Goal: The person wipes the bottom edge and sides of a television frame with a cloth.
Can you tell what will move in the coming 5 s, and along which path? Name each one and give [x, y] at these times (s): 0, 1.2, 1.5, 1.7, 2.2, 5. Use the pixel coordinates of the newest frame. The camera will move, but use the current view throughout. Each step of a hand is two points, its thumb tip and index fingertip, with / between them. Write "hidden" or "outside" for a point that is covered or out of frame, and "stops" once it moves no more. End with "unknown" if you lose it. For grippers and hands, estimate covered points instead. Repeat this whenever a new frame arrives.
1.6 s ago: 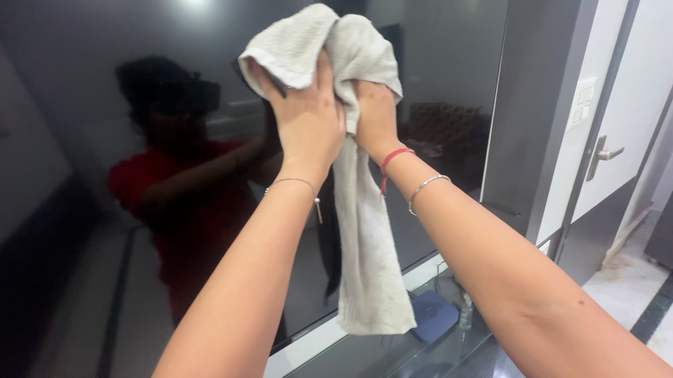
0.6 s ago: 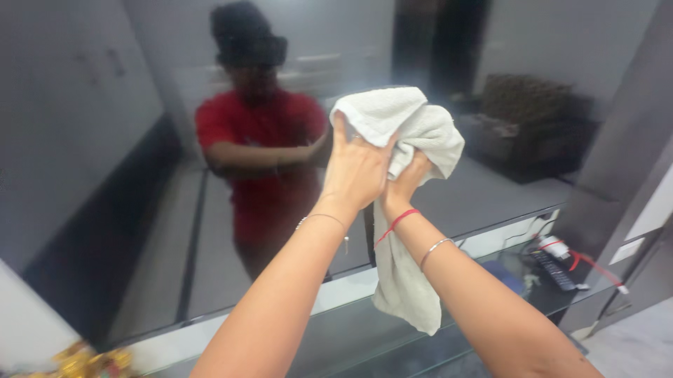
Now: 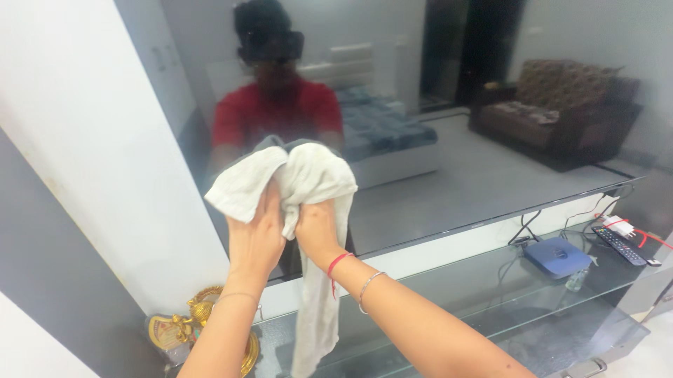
off-white cloth towel: [298, 194] [364, 215] [432, 208] [485, 202] [480, 224] [316, 98]
left hand: [282, 207]/[273, 172] [374, 234]/[338, 216] [433, 222]/[428, 198] [473, 221]/[480, 186] [464, 248]/[476, 215] outside
right hand: [293, 202]/[296, 176] [378, 230]/[366, 214] [444, 221]/[438, 202] [502, 211]/[501, 188] [473, 234]/[481, 237] outside

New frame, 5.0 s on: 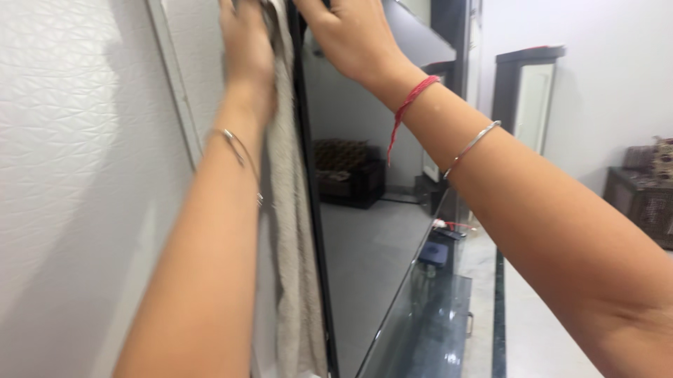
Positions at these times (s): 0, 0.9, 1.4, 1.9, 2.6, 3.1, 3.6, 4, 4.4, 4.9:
off-white cloth towel: [289, 168] [304, 232] [336, 338] [332, 214] [351, 329] [337, 348] [329, 191] [294, 171] [309, 312] outside
left hand: outside [280, 177]/[297, 165] [317, 274]/[330, 270] [305, 172]/[295, 155] [333, 309]/[324, 283] [332, 346]/[312, 325] [309, 126]/[286, 102] [268, 3]/outside [290, 146]/[313, 133] [308, 273]/[317, 256]

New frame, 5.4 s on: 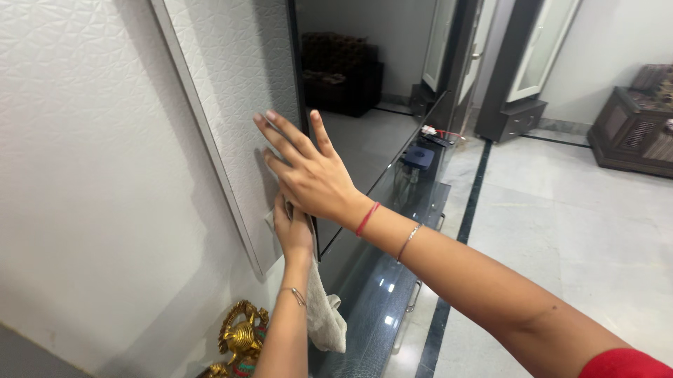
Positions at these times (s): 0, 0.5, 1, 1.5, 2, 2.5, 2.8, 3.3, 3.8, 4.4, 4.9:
off-white cloth towel: [320, 294] [291, 228] [241, 185] [291, 280] [295, 244] [306, 296] [343, 279] [275, 263] [315, 225] [364, 201] [376, 186]
left hand: [300, 195]/[295, 183] [258, 228]/[245, 198] [169, 230]/[175, 208] [212, 246]/[235, 225] [244, 247]/[246, 234] [249, 260]/[241, 250] [243, 271]/[219, 277] [231, 291]/[228, 276] [301, 238]/[296, 230] [314, 207]/[303, 204] [333, 192]/[312, 209]
right hand: [277, 171]/[266, 155] [289, 243]/[279, 193] [227, 127]/[219, 88] [277, 248]/[258, 238] [289, 192]/[267, 161] [290, 263]/[269, 254] [335, 242]/[314, 227] [285, 272]/[264, 269] [328, 230]/[318, 227] [347, 195]/[335, 192] [371, 176]/[356, 171]

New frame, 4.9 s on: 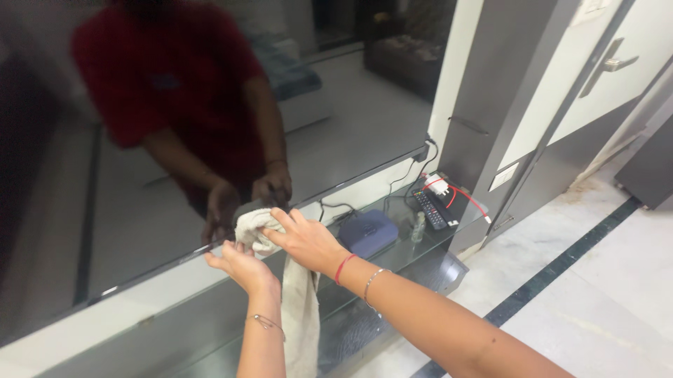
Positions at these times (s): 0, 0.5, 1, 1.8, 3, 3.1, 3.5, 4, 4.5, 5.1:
off-white cloth towel: [284, 257] [348, 237] [412, 198] [422, 175] outside outside [373, 111] [389, 72] [418, 148] [433, 180]
left hand: [227, 243]/[209, 247] [301, 216]/[287, 217] [368, 184]/[346, 190] [377, 176]/[371, 177] [442, 4]/outside outside outside outside outside outside
right hand: [287, 241]/[262, 229] [348, 219]/[328, 204] [413, 182]/[398, 171] [412, 128]/[397, 121] outside outside outside outside [372, 77]/[354, 86] [400, 139]/[392, 146]

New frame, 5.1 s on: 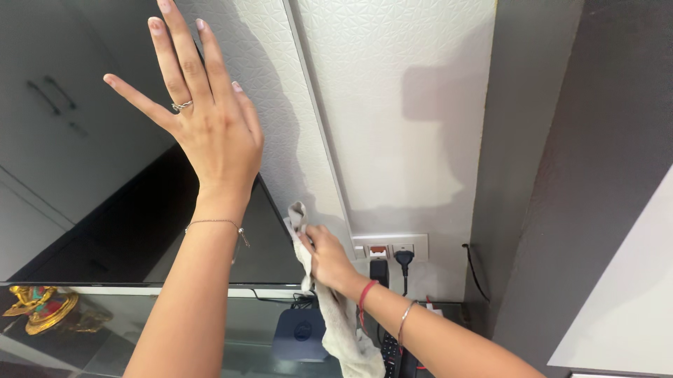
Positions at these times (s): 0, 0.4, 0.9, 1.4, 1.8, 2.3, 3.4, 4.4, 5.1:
off-white cloth towel: [331, 299] [325, 265] [273, 103] [218, 115] [222, 124] [264, 170] [250, 116] [306, 194] [387, 185]
left hand: [229, 94]/[201, 31] [225, 95]/[192, 36] [265, 139]/[231, 100] [276, 90]/[213, 70] [296, 154]/[247, 142] [335, 211]/[289, 195] [312, 71]/[260, 49] [365, 246]/[338, 224] [386, 260]/[361, 230]
right hand: [300, 237]/[303, 239] [307, 225]/[310, 227] outside [177, 16]/outside [228, 113]/[212, 74] [279, 184]/[271, 160] [239, 9]/[249, 22] [316, 201]/[314, 162] [421, 151]/[409, 105]

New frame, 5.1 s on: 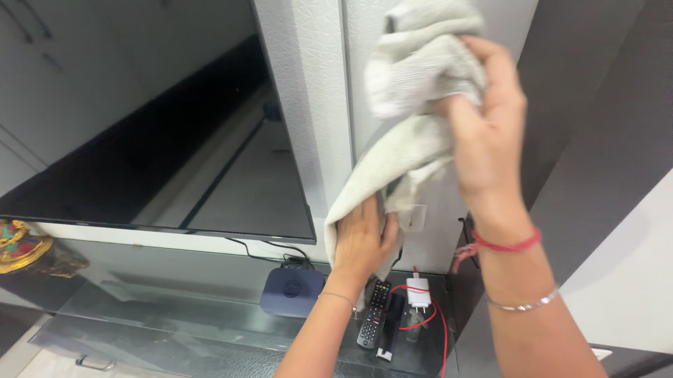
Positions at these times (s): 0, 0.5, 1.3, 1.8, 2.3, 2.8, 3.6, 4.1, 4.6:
off-white cloth towel: [408, 136] [359, 161] [301, 239] [268, 252] [249, 239] [285, 247] [328, 272] stops
left hand: [392, 216]/[371, 186] [342, 230]/[320, 202] [283, 265]/[277, 243] [262, 265]/[256, 244] [241, 254]/[233, 248] [277, 257]/[273, 252] [285, 252]/[283, 243] [318, 247]/[317, 245] [314, 245]/[316, 246]
right hand: [456, 94]/[451, 42] [385, 165]/[390, 110] [303, 260]/[301, 239] [263, 270]/[267, 236] [236, 255]/[237, 230] [277, 260]/[281, 234] [368, 239]/[362, 234] [344, 262]/[350, 259] [334, 255]/[344, 248]

